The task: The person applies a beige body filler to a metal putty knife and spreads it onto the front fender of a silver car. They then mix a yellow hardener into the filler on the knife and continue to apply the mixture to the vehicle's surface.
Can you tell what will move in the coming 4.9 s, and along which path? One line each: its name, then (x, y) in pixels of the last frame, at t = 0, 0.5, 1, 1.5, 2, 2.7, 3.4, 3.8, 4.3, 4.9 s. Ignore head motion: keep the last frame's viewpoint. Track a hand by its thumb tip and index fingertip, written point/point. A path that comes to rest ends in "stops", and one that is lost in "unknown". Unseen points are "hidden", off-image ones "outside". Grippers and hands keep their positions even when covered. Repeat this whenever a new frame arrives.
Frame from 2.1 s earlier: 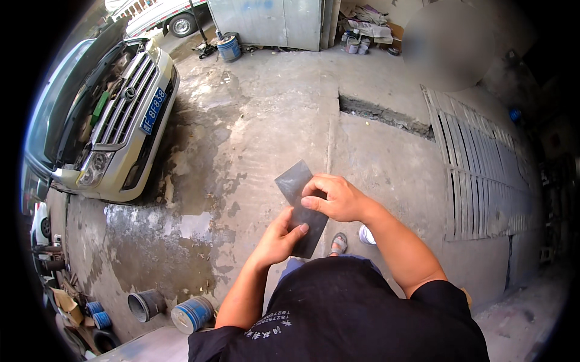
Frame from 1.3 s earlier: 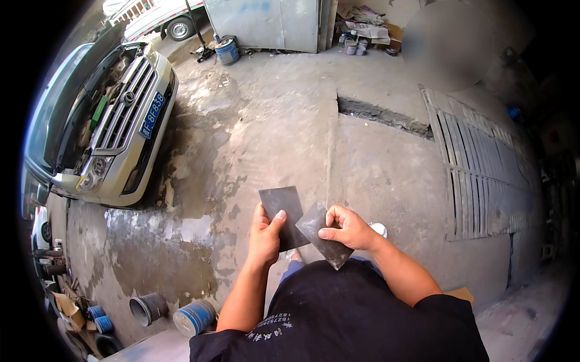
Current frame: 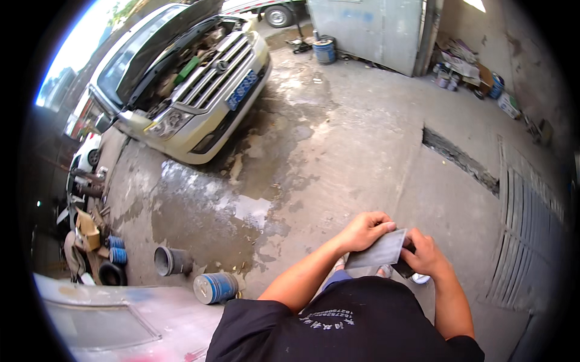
smooth shiny steel scraper blade: (377, 251) (367, 255) (365, 266) (355, 264) (336, 245) (391, 273) (425, 284) (439, 260) (436, 241) (427, 235)
dark mottled steel scraper blade: (405, 262) (414, 228) (394, 242) (385, 238) (357, 231) (415, 269) (440, 305) (450, 290) (435, 258) (426, 251)
left hand: (391, 225)/(391, 228) (380, 226)/(374, 234) (382, 240)/(383, 240) (372, 243)/(372, 241) (351, 222)/(353, 211) (406, 251)/(402, 260) (442, 267)/(434, 278) (443, 259)/(443, 255) (439, 241)/(439, 237) (430, 235)/(430, 229)
right hand: (399, 250)/(407, 242) (421, 219)/(429, 198) (418, 206)/(416, 214) (384, 228)/(383, 218) (406, 229)/(409, 226) (416, 271)/(427, 256) (445, 304)/(448, 297) (456, 294)/(450, 281) (437, 258)/(439, 256) (428, 249)/(430, 245)

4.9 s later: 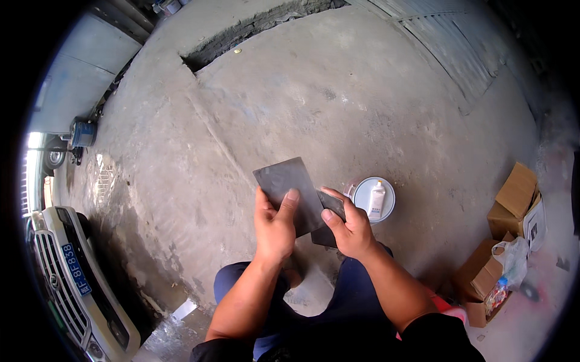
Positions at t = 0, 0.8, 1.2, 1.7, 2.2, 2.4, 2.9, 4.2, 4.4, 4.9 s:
smooth shiny steel scraper blade: (289, 196) (296, 207) (290, 203) (306, 205) (308, 203) (293, 198) (315, 208) (282, 216) (297, 225) (271, 216)
dark mottled steel scraper blade: (329, 218) (337, 223) (341, 225) (340, 226) (340, 230) (357, 213) (346, 217) (332, 218) (333, 218) (301, 197)
left hand: (291, 191)/(282, 177) (291, 195)/(290, 182) (290, 198)/(280, 179) (309, 203)/(299, 187) (312, 202)/(303, 186) (296, 193)/(286, 174) (318, 208)/(315, 191) (272, 178)/(278, 186) (294, 185)/(302, 193) (261, 174)/(265, 188)
right hand: (325, 214)/(324, 194) (343, 223)/(336, 199) (346, 222)/(344, 197) (336, 221)/(333, 195) (342, 221)/(335, 198) (362, 201)/(354, 183) (333, 207)/(344, 206) (331, 207)/(337, 209) (332, 205)/(337, 209) (343, 211)/(345, 215)

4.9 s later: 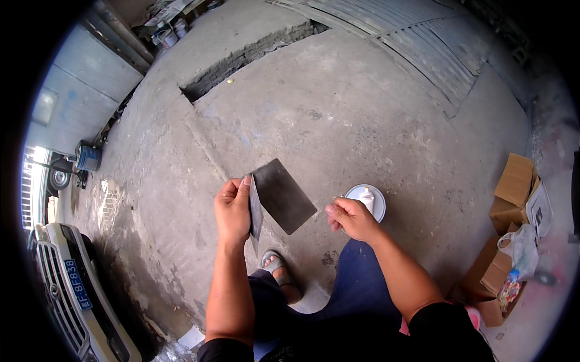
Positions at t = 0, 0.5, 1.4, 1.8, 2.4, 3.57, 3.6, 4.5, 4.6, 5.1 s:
smooth shiny steel scraper blade: (256, 215) (273, 220) (240, 205) (243, 215) (257, 216) (282, 220) (280, 223) (269, 225) (270, 226) (266, 234)
dark mottled steel scraper blade: (283, 196) (297, 205) (267, 194) (268, 202) (281, 211) (317, 210) (316, 211) (361, 205) (354, 203) hidden
small white hardener tube: (366, 201) (366, 201) (367, 196) (405, 215) (401, 231) stops
round white can lid: (365, 205) (365, 205) (365, 205) (365, 205) (365, 205) (415, 248) stops
left hand: (245, 176)/(249, 190) (264, 181)/(266, 194) (227, 172)/(238, 183) (235, 180)/(241, 194) (252, 184)/(256, 196) (287, 184)/(286, 198) (286, 184)/(284, 199) (275, 185)/(274, 195) (278, 187)/(277, 197) (267, 194)/(269, 206)
right hand: (326, 210)/(330, 215) (308, 169)/(311, 172) (358, 203)/(376, 195) (397, 210)/(408, 209) (382, 212)/(383, 212) (406, 249)/(409, 247) (405, 246)/(407, 244) (372, 216)/(368, 209) (363, 211)/(360, 208) (352, 213)/(350, 212)

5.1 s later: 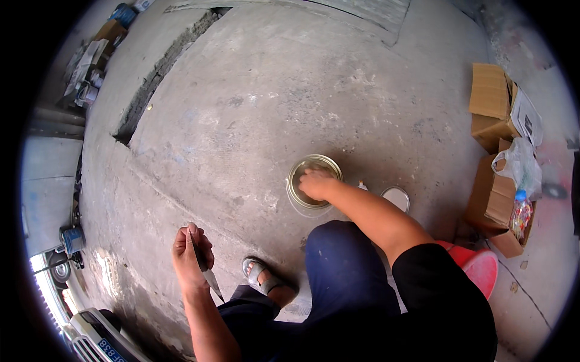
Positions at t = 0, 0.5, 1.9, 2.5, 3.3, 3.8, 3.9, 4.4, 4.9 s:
smooth shiny steel scraper blade: (205, 265) (207, 261) (266, 232) (269, 223) (252, 215) (247, 229) (249, 231) (228, 192) (211, 193)
dark mottled steel scraper blade: hidden hidden (298, 215) (295, 180) (290, 194) (262, 194) (271, 182) (279, 193) (299, 171)
left hand: (188, 224)/(197, 235) (185, 224)/(202, 236) (257, 231)/(261, 202) (249, 230)/(246, 195) (250, 227)/(247, 199) (234, 232)/(234, 201) (230, 232)/(228, 200) (219, 204)/(206, 183) (206, 204)/(196, 185)
right hand: (309, 191)/(308, 190) (317, 192)/(315, 189) (337, 228)/(324, 231) (328, 192)/(321, 183) (319, 196)/(307, 155) (309, 208)/(274, 218) (316, 192)/(280, 196) (296, 218)/(276, 182) (314, 201)/(300, 166)

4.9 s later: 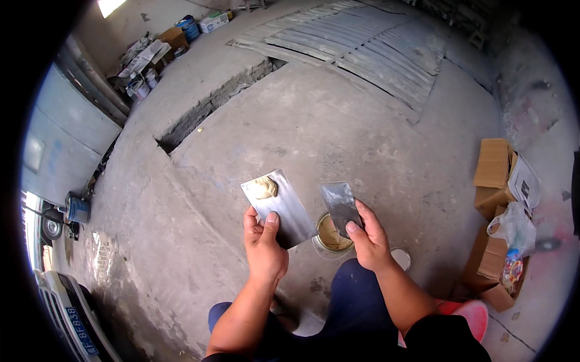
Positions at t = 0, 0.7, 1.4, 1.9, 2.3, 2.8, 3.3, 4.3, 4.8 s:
smooth shiny steel scraper blade: (279, 209) (297, 218) (306, 223) (303, 238) (319, 238) (298, 234) (265, 236) (250, 234) (253, 229)
dark mottled steel scraper blade: (342, 208) (338, 252) (332, 225) (329, 219) (349, 209) (310, 218) (275, 224) (259, 220) (263, 215)
round white can lid: (399, 261) (399, 261) (399, 261) (399, 261) (399, 261) (399, 261) (399, 261) (341, 229) (336, 233)
left hand: (275, 215)/(268, 201) (291, 219)/(290, 204) (305, 237)/(308, 212) (295, 237)/(300, 217) (309, 241)/(314, 222) (290, 237)/(291, 218) (255, 238)/(255, 219) (243, 236)/(241, 218) (245, 231)/(244, 212)
right hand: (347, 230)/(343, 205) (347, 250)/(333, 228) (341, 222)/(339, 206) (355, 235)/(337, 232) (359, 218)/(357, 193) (411, 227)/(407, 234) (396, 279)/(400, 283) (345, 256)/(342, 253) (369, 252)/(379, 248)

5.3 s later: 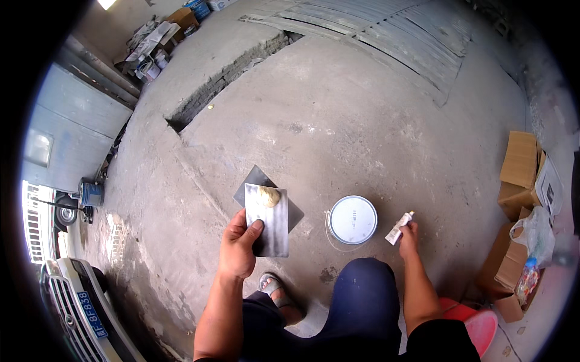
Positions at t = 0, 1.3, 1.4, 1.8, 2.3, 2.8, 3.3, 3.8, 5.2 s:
smooth shiny steel scraper blade: (267, 220) (297, 206) (298, 206) (302, 207) (304, 207) (304, 208) (294, 211) (250, 224) hidden
dark mottled steel scraper blade: (268, 198) (284, 176) (285, 176) (288, 177) (290, 177) (290, 178) (289, 189) (248, 206) hidden
small white hardener tube: (399, 228) (323, 218) (322, 218) (320, 216) (322, 216) (325, 218) (370, 207) (349, 216) (329, 318)
left hand: (260, 223)/(261, 205) (289, 209)/(288, 192) (289, 209)/(289, 192) (292, 211)/(293, 195) (294, 211)/(295, 196) (295, 211)/(295, 195) (286, 211)/(290, 195) (245, 226)/(248, 210) unknown
right hand: (401, 228)/(404, 222) (330, 201)/(323, 188) (330, 200)/(321, 189) (327, 199)/(321, 193) (327, 199)/(324, 196) (328, 200)/(324, 196) (368, 191)/(367, 183) (353, 230)/(354, 226) (291, 341)/(317, 336)

